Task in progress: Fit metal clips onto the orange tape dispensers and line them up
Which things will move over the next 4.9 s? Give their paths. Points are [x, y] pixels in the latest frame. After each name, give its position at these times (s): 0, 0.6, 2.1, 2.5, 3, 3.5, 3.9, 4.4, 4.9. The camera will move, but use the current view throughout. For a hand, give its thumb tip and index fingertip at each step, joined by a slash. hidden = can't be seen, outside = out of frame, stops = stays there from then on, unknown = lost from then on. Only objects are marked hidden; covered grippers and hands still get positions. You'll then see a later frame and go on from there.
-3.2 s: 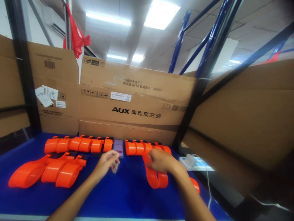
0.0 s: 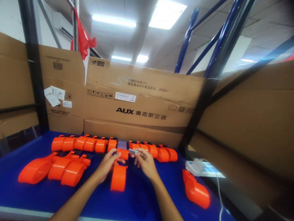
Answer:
orange tape dispenser: hidden [119, 173] [121, 173] [120, 173] [108, 161] [109, 162] [111, 164] [120, 175] [120, 177]
small silver metal blade: [134, 152] [131, 152] [125, 150] [124, 149] [112, 141] [113, 141] hidden hidden hidden
black metal clip: hidden hidden hidden hidden hidden hidden [121, 162] [127, 153] [124, 154]
right hand: [135, 152]/[134, 149] [134, 154]/[133, 150] [131, 156]/[128, 154] [129, 158]/[126, 151] [124, 168]/[119, 158] [124, 165]/[120, 161] [126, 164]/[122, 159] [130, 156]/[127, 152] [128, 158]/[125, 153]

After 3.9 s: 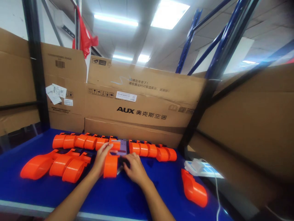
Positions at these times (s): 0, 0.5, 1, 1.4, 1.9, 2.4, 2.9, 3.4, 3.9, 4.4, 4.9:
orange tape dispenser: [111, 163] [120, 173] [120, 176] [119, 178] [117, 175] [117, 175] [115, 175] [117, 176] [118, 176] [118, 177] [116, 179]
black metal clip: [121, 161] [127, 152] [124, 152] [123, 154] [122, 151] [121, 151] [121, 151] [122, 152] [122, 150] [123, 152] [124, 153]
small dark blue plastic piece: hidden hidden hidden hidden hidden [151, 163] [149, 163] [134, 154] [129, 157] [130, 161] [131, 163]
left hand: [113, 144]/[113, 144] [123, 155]/[123, 149] [125, 157]/[124, 152] [125, 159]/[124, 153] [122, 156]/[121, 152] [121, 155]/[121, 151] [121, 154]/[121, 151] [123, 154]/[123, 152] [123, 154]/[122, 151] [123, 155]/[122, 152] [125, 157]/[125, 152]
right hand: [126, 163]/[122, 157] [130, 155]/[127, 150] [128, 157]/[125, 152] [128, 159]/[124, 154] [151, 157]/[150, 158] [149, 163]/[151, 162] [145, 165]/[148, 165] [133, 156]/[131, 154] [128, 159]/[127, 149] [128, 161]/[129, 163] [128, 164]/[131, 166]

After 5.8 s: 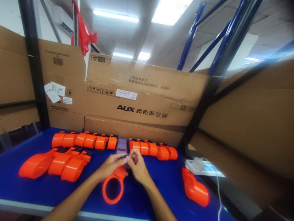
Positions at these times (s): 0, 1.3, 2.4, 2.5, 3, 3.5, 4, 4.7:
orange tape dispenser: [115, 184] [129, 172] [130, 168] [130, 168] [129, 168] [119, 153] stops
left hand: [127, 160]/[131, 154] [121, 152]/[123, 147] [123, 154]/[122, 146] [123, 155]/[122, 145] [122, 156]/[121, 144] [122, 157]/[122, 145] [122, 156]/[120, 149] [122, 156]/[120, 145]
right hand: [127, 157]/[130, 154] [132, 153]/[130, 154] [131, 157]/[131, 151] [131, 157]/[131, 151] [130, 158]/[130, 149] [125, 166]/[129, 149] stops

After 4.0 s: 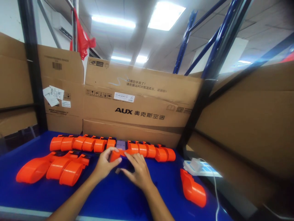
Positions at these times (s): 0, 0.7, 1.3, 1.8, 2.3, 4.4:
orange tape dispenser: [116, 156] [117, 155] [122, 160] [119, 162] [92, 175] [81, 177]
orange tape dispenser: [193, 189] [193, 189] [193, 189] [193, 189] [193, 189] [116, 164]
black metal clip: hidden hidden [132, 143] [132, 148] [101, 165] [97, 162]
small dark blue plastic piece: [125, 163] [126, 163] [133, 151] [130, 156] hidden hidden
left hand: [120, 158]/[118, 151] [120, 158]/[119, 147] [124, 164]/[123, 146] [120, 163]/[121, 149] [94, 176]/[96, 164] [114, 148]/[113, 153]
right hand: [123, 169]/[125, 152] [124, 168]/[127, 151] [134, 156]/[132, 165] [133, 158]/[130, 162] [159, 155]/[156, 157] [125, 171]/[122, 169]

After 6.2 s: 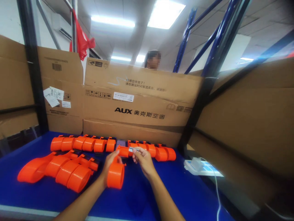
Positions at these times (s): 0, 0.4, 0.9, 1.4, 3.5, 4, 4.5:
small silver metal blade: [133, 150] [133, 150] [130, 149] [128, 149] [117, 142] stops

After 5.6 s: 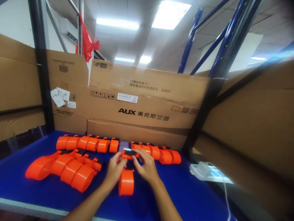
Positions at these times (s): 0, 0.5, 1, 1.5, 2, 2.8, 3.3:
small dark blue plastic piece: hidden hidden hidden [159, 182] [157, 181] [143, 158] [136, 154]
left hand: [127, 158]/[127, 153] [129, 158]/[129, 154] [131, 159]/[130, 158] [130, 160]/[128, 163] [128, 156]/[127, 161] [126, 155]/[126, 158] [127, 155]/[126, 157]
right hand: [135, 156]/[133, 148] [133, 157]/[131, 149] [146, 154]/[143, 155] [157, 185]/[158, 180] [155, 183]/[154, 175] [141, 157]/[143, 159] [134, 154]/[136, 157]

